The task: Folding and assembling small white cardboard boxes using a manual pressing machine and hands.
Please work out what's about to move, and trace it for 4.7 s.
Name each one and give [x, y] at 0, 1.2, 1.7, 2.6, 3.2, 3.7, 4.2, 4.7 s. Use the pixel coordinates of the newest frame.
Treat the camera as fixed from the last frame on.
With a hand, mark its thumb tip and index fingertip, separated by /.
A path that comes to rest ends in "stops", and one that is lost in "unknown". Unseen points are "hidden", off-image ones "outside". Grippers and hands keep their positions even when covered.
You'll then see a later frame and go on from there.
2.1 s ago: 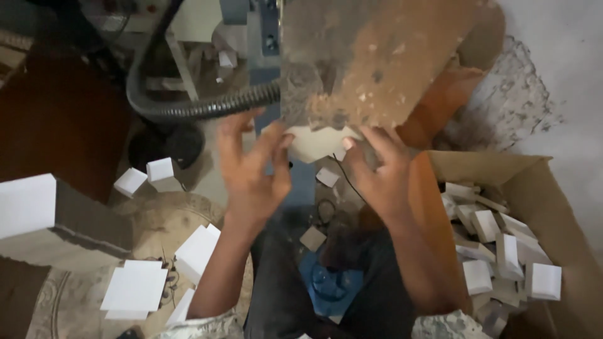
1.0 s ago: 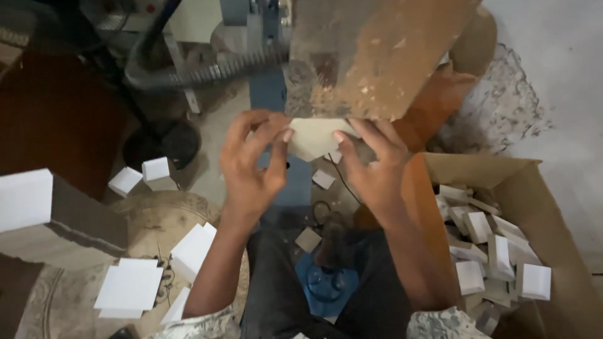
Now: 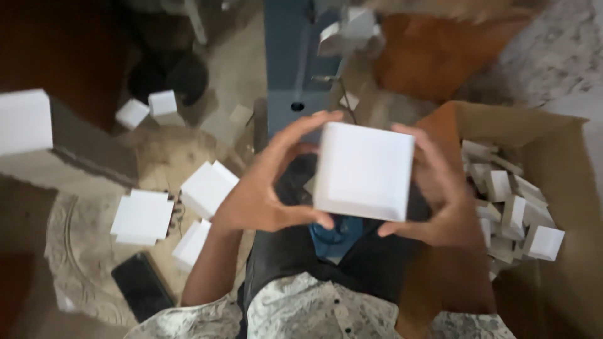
small white cardboard box: [209, 188] [358, 79] [381, 67] [350, 65] [352, 57] [354, 97] [349, 158] [511, 176]
left hand: [329, 227]/[315, 121] [314, 72]/[311, 36] [334, 73]/[353, 51] [304, 56]/[309, 41] [298, 57]/[309, 30] [326, 142]/[283, 30] [318, 211]/[298, 104] [221, 206]/[221, 199]
right hand: [383, 233]/[411, 133] [371, 81]/[403, 49] [384, 82]/[407, 51] [377, 62]/[391, 39] [377, 56]/[390, 24] [373, 128]/[373, 110] [374, 213]/[379, 133] [481, 223]/[550, 214]

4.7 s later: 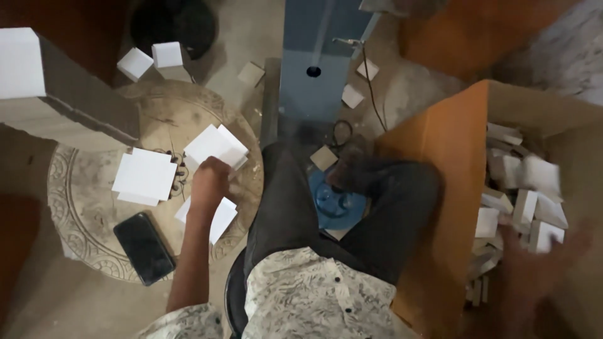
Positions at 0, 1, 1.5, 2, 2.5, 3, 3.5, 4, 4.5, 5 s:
small white cardboard box: [541, 175] [585, 180] stops
small white cardboard box: [216, 149] [399, 43] [394, 33] [407, 30] [362, 81] [407, 36] [454, 39] [434, 35] [402, 20] [375, 135]
left hand: [226, 175]/[227, 168] [352, 23]/[358, 2] [342, 31]/[342, 10] [348, 31]/[367, 2] [312, 95]/[324, 62] [354, 16]/outside [385, 73]/[434, 52] [388, 31]/[415, 8] [349, 14]/outside [329, 191]/[314, 62]
right hand: [499, 221]/[577, 221] [420, 44]/[445, 24] [415, 53]/[440, 23] [416, 51]/[460, 13] [394, 16]/outside [449, 53]/[479, 23] [447, 71]/[497, 16] [441, 54]/[463, 13] [432, 36]/outside [381, 188]/[398, 160]

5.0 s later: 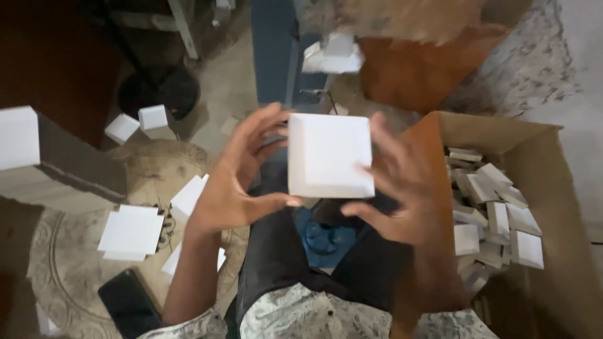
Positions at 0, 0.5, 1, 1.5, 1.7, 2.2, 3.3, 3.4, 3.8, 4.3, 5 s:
small white cardboard box: [331, 156] [504, 196] [526, 222] stops
small white cardboard box: [190, 196] [190, 196] [206, 192] [231, 191] [324, 166] [332, 76] [326, 77] [331, 82] [331, 70] [331, 75] [339, 181]
left hand: [297, 205]/[272, 105] [224, 218]/[216, 206] [216, 215]/[216, 212] [224, 208]/[227, 201] [278, 165]/[275, 148] [287, 84]/[287, 66] [284, 84]/[282, 68] [288, 78]/[295, 56] [288, 71]/[291, 50] [293, 81]/[281, 53] [302, 243]/[288, 144]
right hand: [344, 200]/[349, 172] [369, 228]/[386, 176] [346, 203]/[351, 184] [343, 202]/[346, 179] [327, 179]/[339, 147] [358, 90]/[366, 84] [355, 84]/[368, 59] [357, 91]/[367, 68] [356, 80]/[372, 53] [356, 92]/[369, 54] [374, 237]/[380, 140]

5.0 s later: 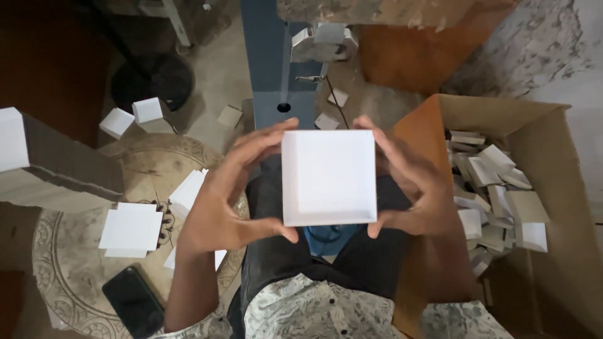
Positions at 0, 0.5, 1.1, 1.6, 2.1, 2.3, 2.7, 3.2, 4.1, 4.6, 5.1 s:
small white cardboard box: [329, 177] [325, 185] [507, 153] [500, 150] stops
small white cardboard box: hidden [193, 190] [193, 190] [194, 193] [313, 152] [344, 86] [321, 64] [312, 78] [318, 63] [320, 91] [329, 176]
left hand: [295, 241]/[275, 137] [288, 253]/[279, 149] [235, 195]/[220, 172] [214, 215]/[215, 209] [277, 153]/[267, 134] [289, 95]/[279, 66] [283, 64]/[279, 48] [267, 77]/[266, 65] [280, 78]/[278, 54] [301, 129]/[249, 36] [291, 238]/[271, 147]
right hand: [370, 232]/[375, 129] [364, 239]/[372, 139] [492, 219]/[566, 207] [421, 196]/[476, 160] [326, 167]/[343, 125] [350, 114]/[390, 64] [359, 83]/[370, 69] [352, 79]/[356, 64] [357, 66]/[384, 44] [357, 117]/[364, 94] [370, 243]/[375, 125]

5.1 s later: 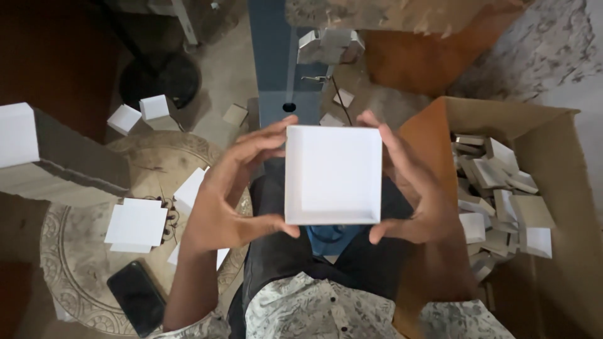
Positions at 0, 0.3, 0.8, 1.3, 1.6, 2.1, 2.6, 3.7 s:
small white cardboard box: [334, 175] [333, 178] [479, 166] hidden hidden hidden hidden hidden
small white cardboard box: hidden [193, 188] [204, 190] [324, 127] [322, 75] [321, 62] [324, 70] [319, 80]
left hand: [294, 237]/[276, 145] [295, 238]/[284, 154] [217, 221]/[217, 211] [282, 132]/[271, 110] [277, 58]/[278, 43] [271, 51]/[277, 32] [279, 54]/[286, 35] [278, 65]/[275, 45]
right hand: [373, 243]/[381, 124] [363, 243]/[376, 136] [463, 208]/[539, 192] [338, 145]/[371, 99] [358, 80]/[364, 60] [359, 73]/[368, 49] [357, 72]/[373, 44] [349, 74]/[364, 67]

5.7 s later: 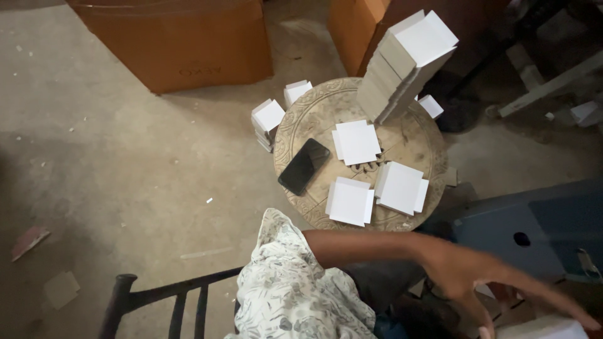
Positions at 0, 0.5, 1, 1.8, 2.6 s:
small white cardboard box: [402, 187] [402, 187] [415, 183] outside outside
left hand: [486, 332]/[567, 308] [404, 212]/[410, 202] [412, 203]/[418, 199] outside outside

